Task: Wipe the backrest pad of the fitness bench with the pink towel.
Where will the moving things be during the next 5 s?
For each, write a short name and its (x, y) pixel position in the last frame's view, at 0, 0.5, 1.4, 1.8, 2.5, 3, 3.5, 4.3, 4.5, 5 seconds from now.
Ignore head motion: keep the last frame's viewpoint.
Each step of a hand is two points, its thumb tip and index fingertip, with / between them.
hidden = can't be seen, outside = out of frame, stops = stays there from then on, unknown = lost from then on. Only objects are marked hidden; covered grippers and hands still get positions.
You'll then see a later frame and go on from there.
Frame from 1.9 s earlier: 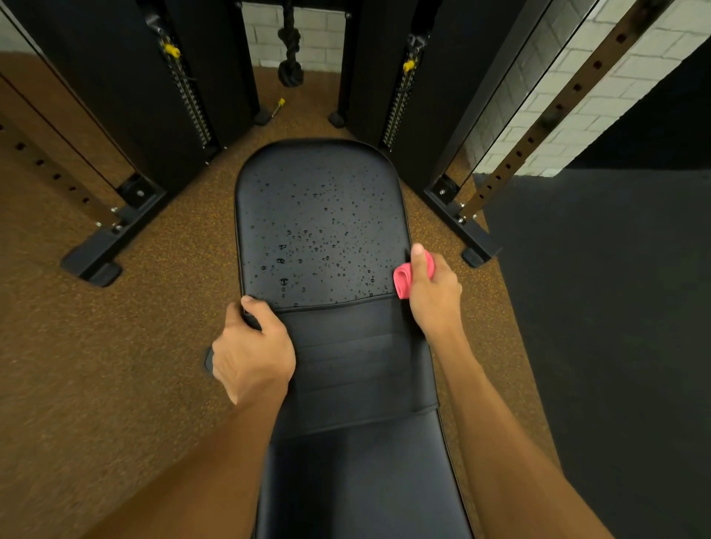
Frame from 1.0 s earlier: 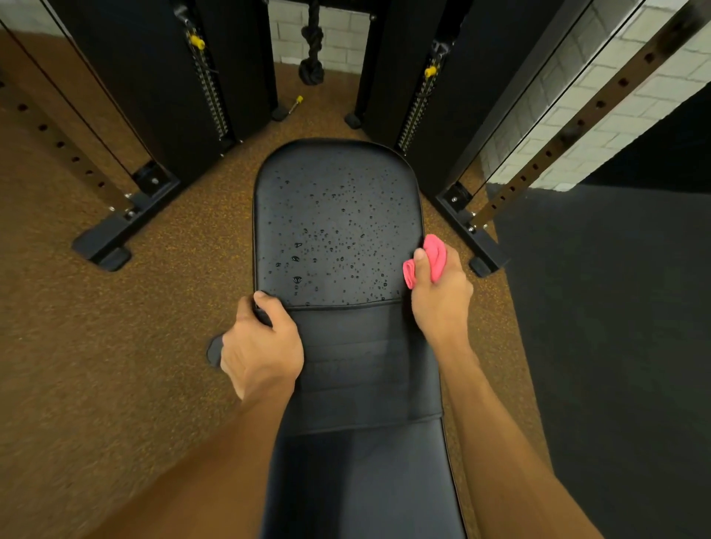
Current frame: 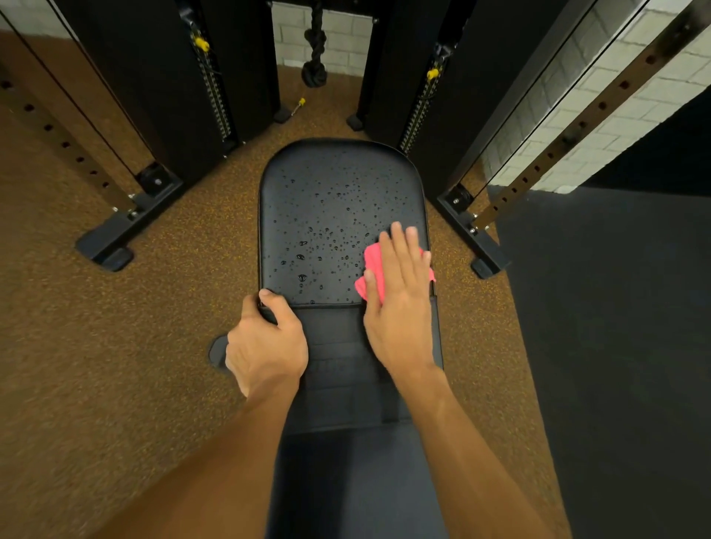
pink towel: (380, 272) (362, 276) (363, 278) (362, 282) (369, 273) (346, 262) (326, 266) (351, 251) (315, 273) (327, 277)
right hand: (374, 273)/(393, 235) (359, 275)/(373, 236) (361, 277)/(373, 237) (361, 279)/(374, 241) (366, 266)/(389, 234) (343, 257)/(365, 223) (320, 263)/(337, 225) (345, 247)/(370, 213) (312, 275)/(324, 232) (326, 277)/(332, 235)

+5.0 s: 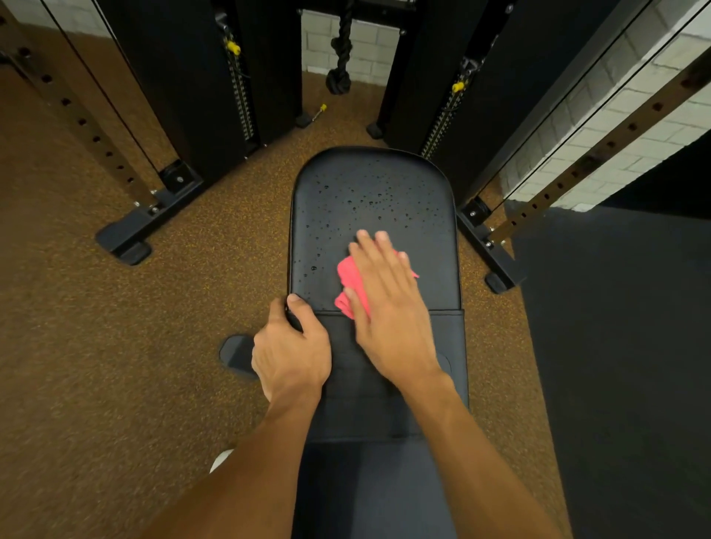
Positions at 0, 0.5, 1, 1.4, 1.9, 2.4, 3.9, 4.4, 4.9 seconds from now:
pink towel: (355, 284) (374, 281) (393, 282) (369, 282) (351, 279) (340, 281) (304, 273) (296, 277) (296, 264)
left hand: (292, 295)/(290, 295) (289, 296)/(299, 304) (284, 300)/(304, 316) (282, 302)/(302, 314) (282, 300)/(303, 315) (280, 301)/(303, 316) (303, 264)/(278, 253) (282, 262)/(286, 278) (279, 246)/(293, 268)
right hand: (355, 285)/(362, 243) (370, 280)/(383, 239) (390, 281)/(408, 243) (364, 283)/(377, 242) (348, 280)/(351, 237) (336, 299)/(361, 245) (409, 258)/(418, 236) (405, 261)/(417, 233) (404, 260)/(417, 230)

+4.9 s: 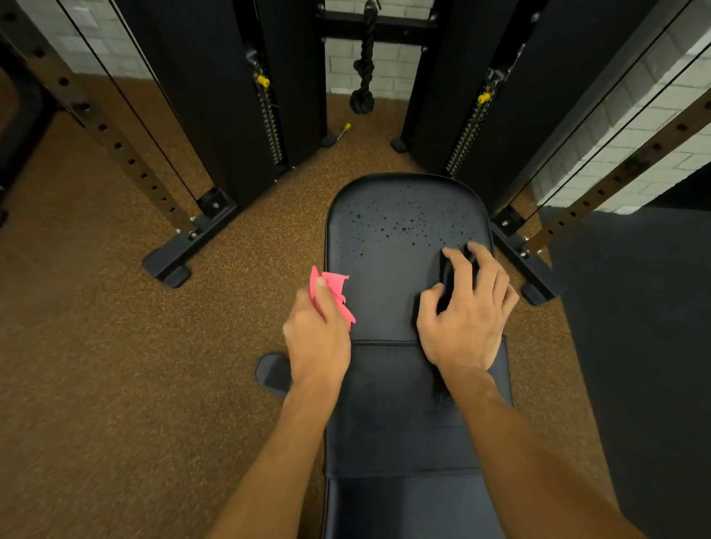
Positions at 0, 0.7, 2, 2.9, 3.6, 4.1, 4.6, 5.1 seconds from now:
pink towel: (332, 293) (331, 220) (344, 238) (362, 258) (369, 253) (375, 246) (366, 230) (370, 226)
left hand: (316, 278)/(329, 297) (321, 206)/(331, 224) (346, 244)/(327, 209) (363, 266)/(358, 226) (395, 269)/(396, 222) (398, 259)/(398, 212) (381, 241)/(379, 203) (373, 238)/(376, 202)

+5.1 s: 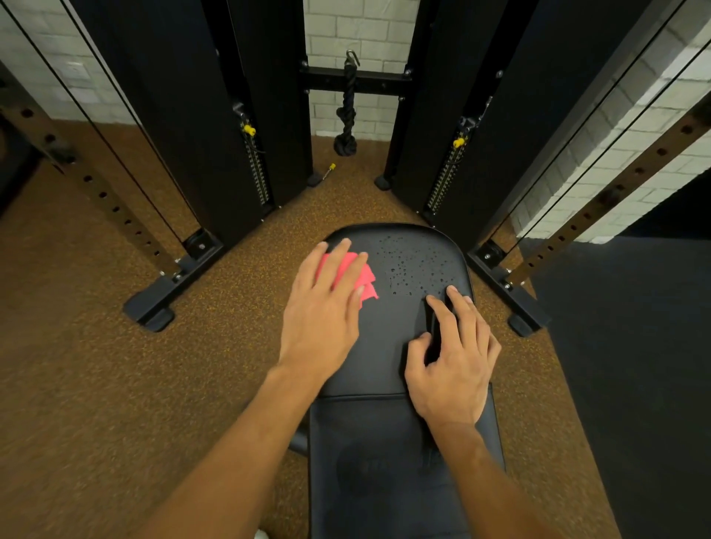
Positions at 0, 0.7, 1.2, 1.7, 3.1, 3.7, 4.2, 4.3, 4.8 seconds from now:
pink towel: (351, 276) (327, 283) (315, 270) (324, 240) (361, 298) (352, 316) (441, 331) (451, 320) (439, 311)
left hand: (355, 288)/(356, 252) (325, 276)/(301, 246) (305, 258)/(310, 265) (318, 230)/(325, 222) (385, 315)/(386, 272) (289, 267)/(301, 243) (327, 249)/(317, 235) stops
right hand: (429, 335)/(434, 301) (428, 336)/(434, 301) (427, 336)/(433, 301) (428, 335)/(434, 300) (427, 336)/(435, 301) (354, 316)/(374, 281) (435, 327)/(473, 302) (448, 313)/(489, 297) (430, 307)/(469, 288)

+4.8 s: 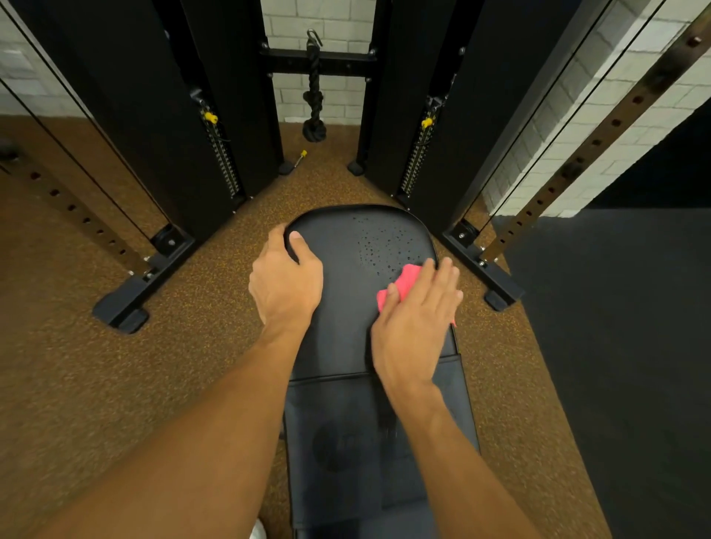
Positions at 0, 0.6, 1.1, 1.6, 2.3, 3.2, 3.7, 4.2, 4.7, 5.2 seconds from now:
pink towel: (407, 289) (348, 308) (393, 312) (412, 296) (379, 254) (392, 249) (379, 227) (364, 212) (368, 210) (376, 205)
left hand: (293, 234)/(281, 222) (290, 232)/(286, 223) (296, 223)/(283, 233) (297, 223)/(286, 237) (296, 221)/(282, 232) (296, 218)/(284, 232) stops
right hand: (398, 286)/(435, 264) (334, 313)/(362, 272) (385, 312)/(413, 276) (408, 294)/(437, 262) (370, 252)/(393, 221) (384, 245)/(408, 217) (370, 222)/(386, 195) (358, 206)/(368, 189) (361, 197)/(371, 203) (365, 193)/(377, 219)

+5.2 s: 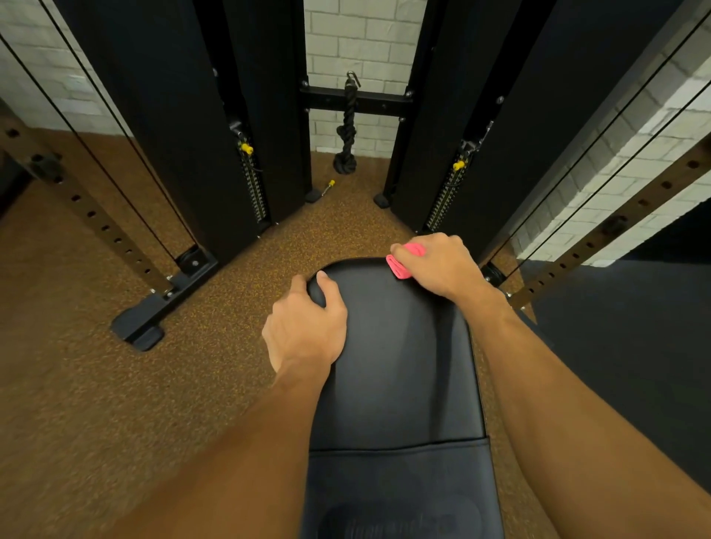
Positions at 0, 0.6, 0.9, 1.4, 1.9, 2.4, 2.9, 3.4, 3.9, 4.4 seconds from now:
pink towel: (405, 259) (442, 279) (463, 329) (462, 331) (467, 362) (462, 322) (442, 363) (333, 288) (324, 383) (353, 415)
left hand: (322, 271)/(312, 278) (322, 269)/(309, 278) (322, 270)/(308, 278) (322, 271)/(311, 279) (322, 269)/(307, 275) (321, 271)/(306, 275) (309, 279)/(313, 274) (239, 303)/(276, 308) (283, 345)/(290, 339) (312, 366)/(296, 349)
right hand: (395, 246)/(406, 273) (435, 259)/(435, 280) (464, 308)/(454, 321) (462, 314)/(466, 318) (464, 347)/(477, 337) (463, 304)/(470, 305) (434, 361)/(466, 326) (315, 295)/(312, 270) (322, 403)/(304, 350) (361, 421)/(378, 370)

